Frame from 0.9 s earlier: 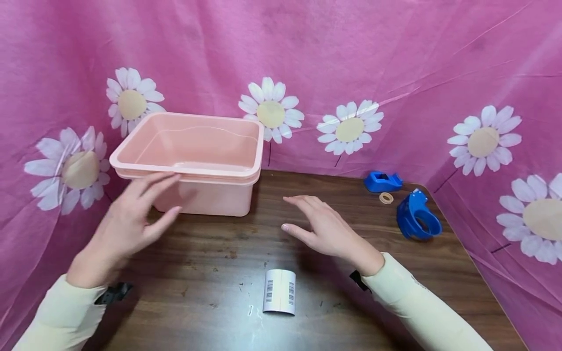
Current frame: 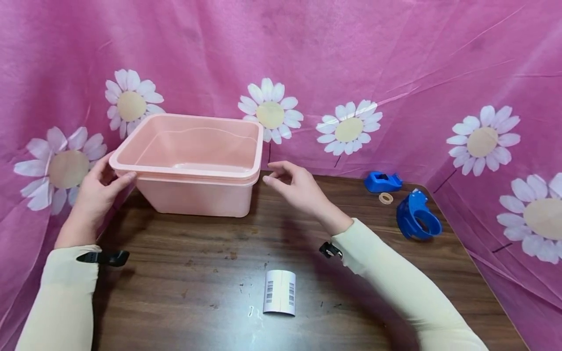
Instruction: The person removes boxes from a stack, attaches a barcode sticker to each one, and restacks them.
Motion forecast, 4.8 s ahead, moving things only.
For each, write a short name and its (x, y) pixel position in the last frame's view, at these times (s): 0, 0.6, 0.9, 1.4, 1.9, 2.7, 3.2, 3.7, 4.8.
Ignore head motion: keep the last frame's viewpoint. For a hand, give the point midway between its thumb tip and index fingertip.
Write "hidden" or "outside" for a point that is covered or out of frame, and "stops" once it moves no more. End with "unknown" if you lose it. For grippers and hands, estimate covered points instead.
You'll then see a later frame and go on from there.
right hand: (271, 172) (259, 160) (253, 161) stops

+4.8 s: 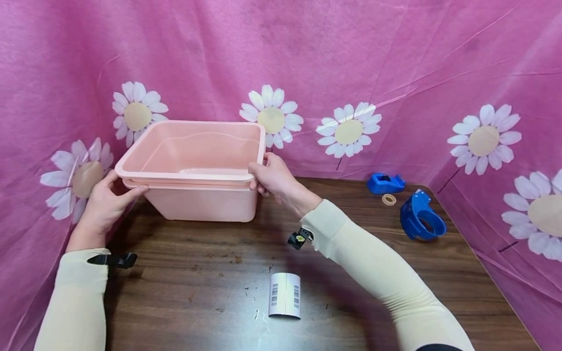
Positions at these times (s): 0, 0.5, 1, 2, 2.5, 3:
pink plastic box: (192, 164) (192, 161) (190, 156) (185, 148) (181, 139) (222, 143)
left hand: (143, 175) (142, 173) (143, 170) (136, 185) stops
right hand: (256, 166) (256, 164) (256, 159) (266, 145) (277, 130) (322, 130)

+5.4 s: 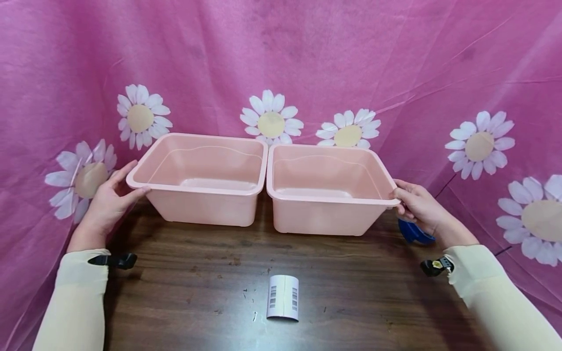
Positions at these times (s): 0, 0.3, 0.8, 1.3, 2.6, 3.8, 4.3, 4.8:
left hand: (143, 174) (142, 176) (142, 177) (142, 177) (179, 197) (256, 247) (258, 252) (256, 255)
right hand: (393, 192) (393, 186) (393, 186) (392, 186) (398, 192) (326, 229) (317, 238) (309, 247)

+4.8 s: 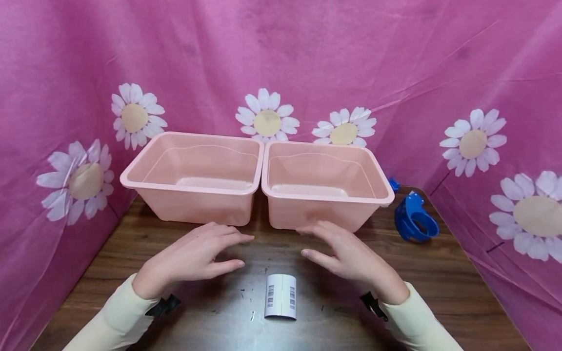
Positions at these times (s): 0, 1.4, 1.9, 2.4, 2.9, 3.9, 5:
curled sticker backing sheet: (281, 296) (283, 300) (279, 251) (276, 215) (281, 204) stops
white barcode sticker: (290, 296) (293, 299) (285, 244) (280, 205) (282, 193) (283, 195) (283, 200)
left hand: (253, 254) (282, 289) (275, 250) (269, 216) (268, 212) (267, 213) (279, 226)
right hand: (306, 245) (298, 283) (303, 252) (302, 219) (306, 207) (311, 201) (286, 222)

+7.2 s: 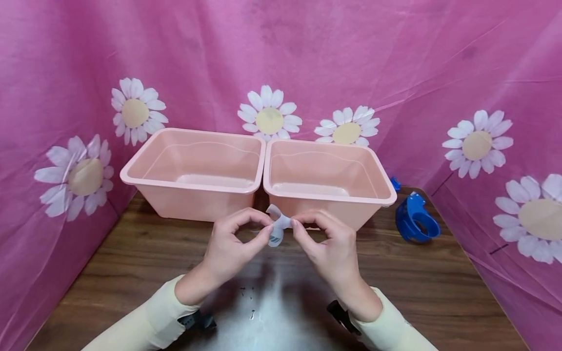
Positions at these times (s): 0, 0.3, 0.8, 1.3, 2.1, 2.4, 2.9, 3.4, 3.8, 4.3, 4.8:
curled sticker backing sheet: (275, 229) (273, 230) (266, 232) (264, 234) (264, 256) (266, 275) (270, 285) stops
white barcode sticker: (283, 221) (284, 223) (291, 223) (295, 223) (304, 222) (305, 222) (305, 222) (304, 221) (292, 209) (282, 196) (277, 193)
left hand: (278, 229) (270, 230) (254, 235) (250, 242) (253, 257) (258, 275) (259, 285) (257, 265) (275, 229) (289, 209) (287, 207)
right hand: (297, 224) (303, 224) (311, 225) (319, 224) (331, 219) (332, 220) (331, 220) (329, 218) (318, 206) (303, 199) (292, 204)

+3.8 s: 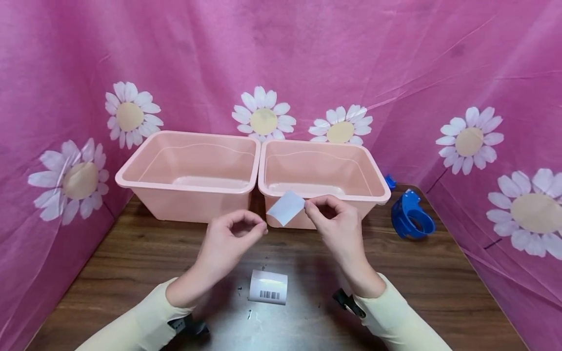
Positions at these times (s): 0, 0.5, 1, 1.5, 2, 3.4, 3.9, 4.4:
white barcode sticker: (286, 209) (275, 195) (271, 193) (278, 193) (276, 195) (274, 191) stops
left hand: (270, 228) (282, 208) (281, 206) (280, 205) (278, 204) (263, 197) stops
right hand: (312, 204) (296, 198) (285, 203) (281, 205) (278, 207) (294, 196) stops

